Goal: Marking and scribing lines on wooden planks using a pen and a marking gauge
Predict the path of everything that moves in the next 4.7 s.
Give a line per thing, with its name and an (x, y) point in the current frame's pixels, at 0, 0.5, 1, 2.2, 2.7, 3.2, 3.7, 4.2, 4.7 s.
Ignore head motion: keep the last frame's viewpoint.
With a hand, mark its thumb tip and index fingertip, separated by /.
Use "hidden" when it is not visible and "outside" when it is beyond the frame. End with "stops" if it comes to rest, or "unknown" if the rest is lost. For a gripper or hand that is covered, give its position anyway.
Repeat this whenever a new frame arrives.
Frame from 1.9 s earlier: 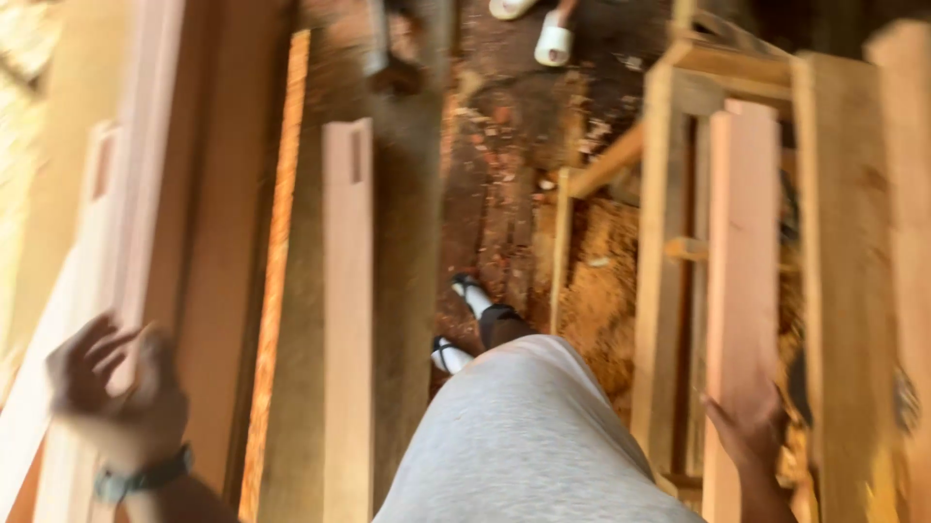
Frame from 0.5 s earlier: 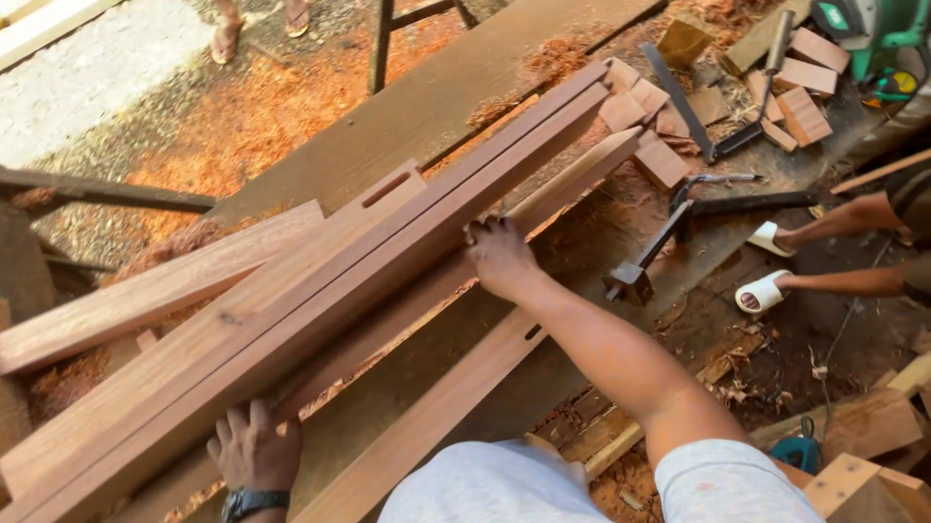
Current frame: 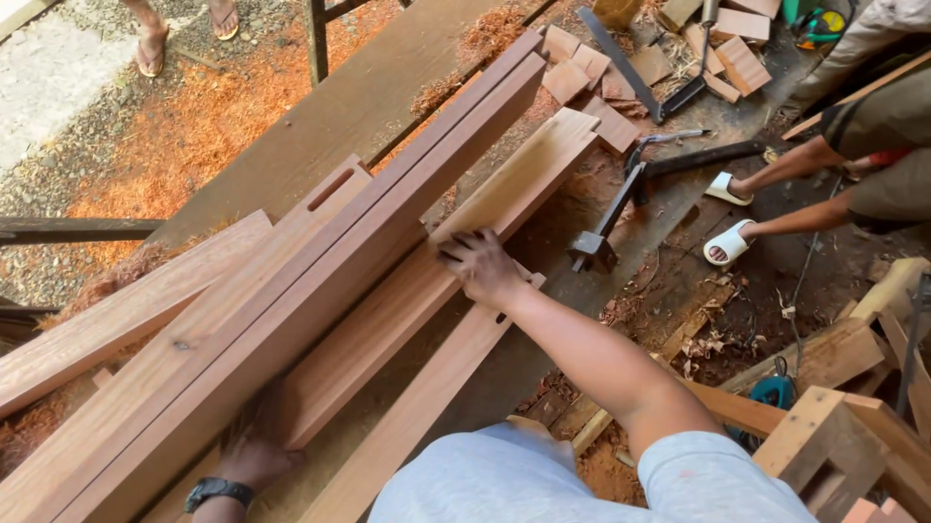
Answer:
pale wooden plank with notched ends: (378, 331) (424, 358) (419, 400) (451, 367) (466, 380) (492, 337) (512, 323) (529, 322) (537, 290)
wooden marking gauge: (594, 247) (594, 247) (594, 247) (639, 281) (719, 344) (729, 367) (677, 337) (623, 294) (625, 275)
left hand: (304, 460)/(273, 376) outside/(279, 444) outside/(321, 493) (434, 448)/(417, 366) (411, 471)/(431, 384) (432, 470)/(419, 378) (460, 432)/(433, 368) (512, 344)/(473, 293) (524, 301)/(499, 274)
right hand: (453, 264)/(427, 253) (500, 311)/(461, 298) (546, 300)/(538, 296) (635, 305)/(642, 267) (714, 363)/(745, 334) (723, 386)/(728, 347) (673, 346)/(669, 319) (608, 291)/(643, 273) (603, 273)/(648, 263)

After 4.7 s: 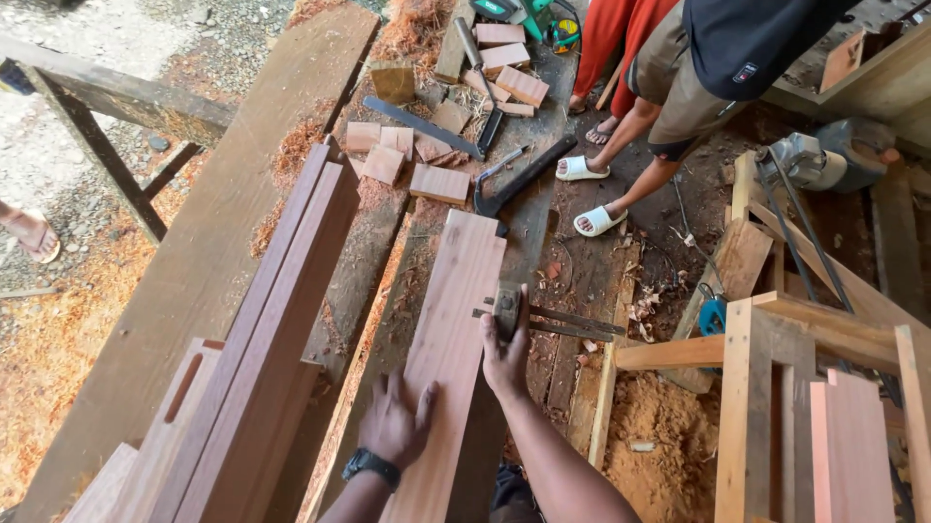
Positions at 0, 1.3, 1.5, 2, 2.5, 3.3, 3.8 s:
pale wooden plank with notched ends: (442, 370) (442, 370) (442, 370) (442, 370) (442, 370) (442, 370) (429, 404)
wooden marking gauge: (509, 311) (509, 286) (510, 268) (515, 238) (498, 318) (511, 309) (503, 412)
left hand: (434, 384)/(403, 368) (433, 385)/(402, 363) (433, 386)/(403, 363) (433, 387)/(403, 360) (432, 385)/(403, 363) (426, 378)/(398, 351) outside/(348, 500)
right hand: (489, 320)/(524, 288) (492, 296)/(527, 268) (496, 274)/(530, 248) (506, 244)/(537, 220) (481, 332)/(515, 300) (499, 321)/(534, 292) (485, 433)/(521, 385)

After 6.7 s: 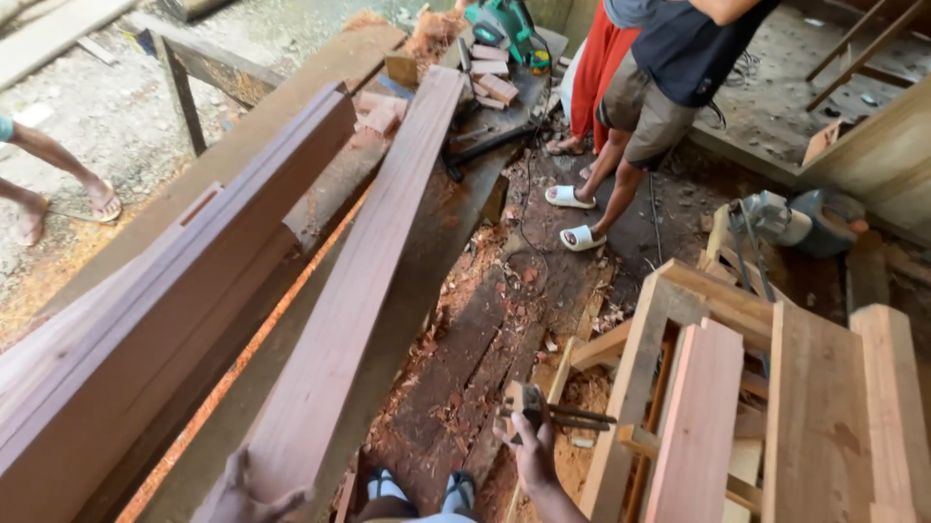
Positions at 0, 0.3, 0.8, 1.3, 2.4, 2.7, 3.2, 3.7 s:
pale wooden plank with notched ends: (364, 269) (366, 264) (358, 287) (359, 314) (353, 352) (365, 347) (365, 332) (326, 326)
wooden marking gauge: (527, 407) (530, 404) (427, 426) (394, 503) outside (377, 491) (399, 405) (406, 322)
left hand: (307, 488)/(242, 445) (291, 466)/(263, 478) (294, 457)/(305, 463) (310, 460)/(311, 489) (325, 458)/(326, 498) (328, 456)/(326, 496) (332, 451)/(335, 491) (292, 443)/(298, 491)
right hand: (516, 412)/(531, 384) (519, 413)/(535, 380) (416, 435)/(436, 395) (373, 522)/(413, 463) outside/(401, 488) (355, 507)/(397, 444) (378, 419)/(411, 376) (383, 327)/(417, 294)

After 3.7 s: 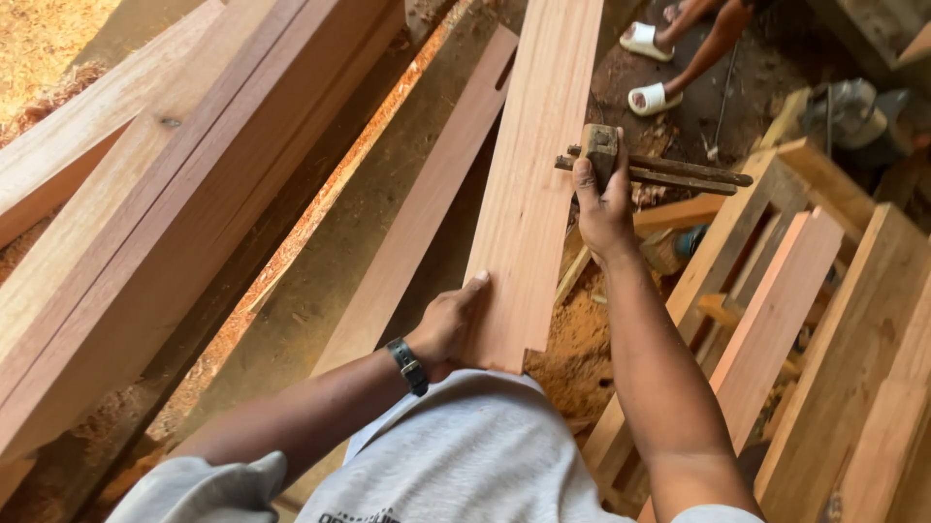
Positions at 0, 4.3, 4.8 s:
pale wooden plank with notched ends: (541, 145) (792, 87) (902, 371)
wooden marking gauge: (601, 157) (553, 23) (553, 23)
right hand: (578, 158)/(616, 126) (916, 16)/(870, 40) outside

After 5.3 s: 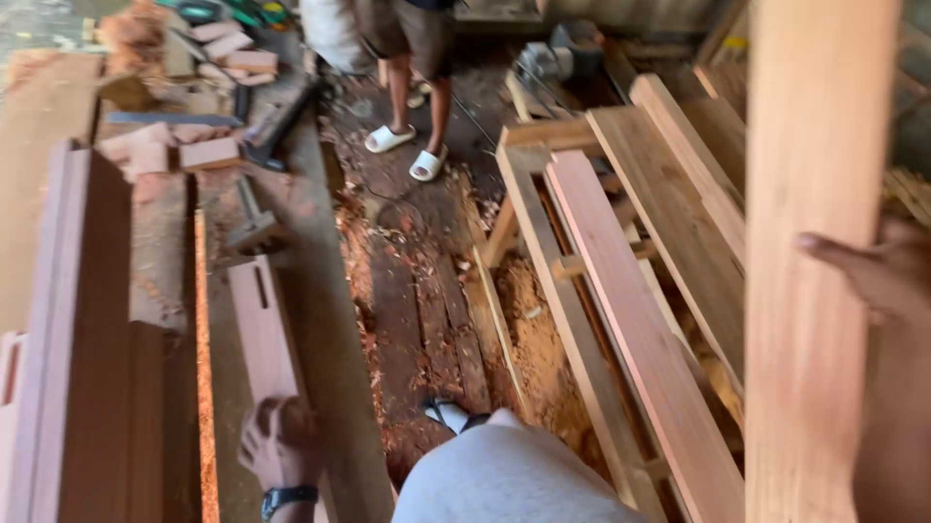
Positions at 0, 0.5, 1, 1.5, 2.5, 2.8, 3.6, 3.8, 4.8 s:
pale wooden plank with notched ends: (676, 260) (672, 321) (658, 320) (541, 184) stops
wooden marking gauge: (256, 231) (256, 231) (256, 231) (256, 231) (256, 231) (256, 231) (251, 230) (259, 224) (302, 277)
reddish wooden plank with notched ends: (87, 341) (87, 341) (87, 341) (87, 341) outside (129, 491) (208, 349) (208, 325) (269, 339)
left hand: (314, 421)/(294, 404) (305, 419)/(282, 401) (307, 418)/(284, 400) (289, 433)/(260, 427) outside outside (273, 481)/(184, 480) (281, 464)/(195, 463) (268, 360)/(223, 362)

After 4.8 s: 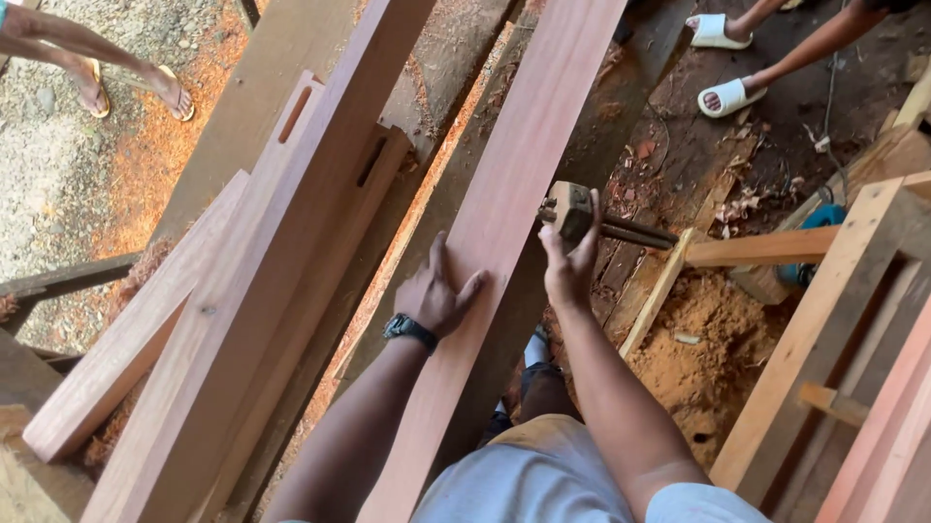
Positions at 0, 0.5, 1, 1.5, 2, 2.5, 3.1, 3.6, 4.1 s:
wooden marking gauge: (570, 214) (539, 255) (541, 249) (579, 153) (625, 54) outside outside (654, 296) (532, 324)
left hand: (482, 272)/(442, 233) (472, 263)/(448, 237) (470, 259)/(448, 233) (470, 263)/(447, 236) (470, 268)/(445, 240) (472, 270)/(446, 244) (468, 268)/(444, 242) (424, 353)/(417, 338) (444, 312)/(437, 313)
right hand: (548, 225)/(596, 193) (514, 275)/(556, 242) (521, 269)/(554, 237) (561, 164)/(592, 138) (612, 67)/(636, 45) outside (651, 12)/outside (651, 293)/(671, 272) (515, 343)/(551, 308)

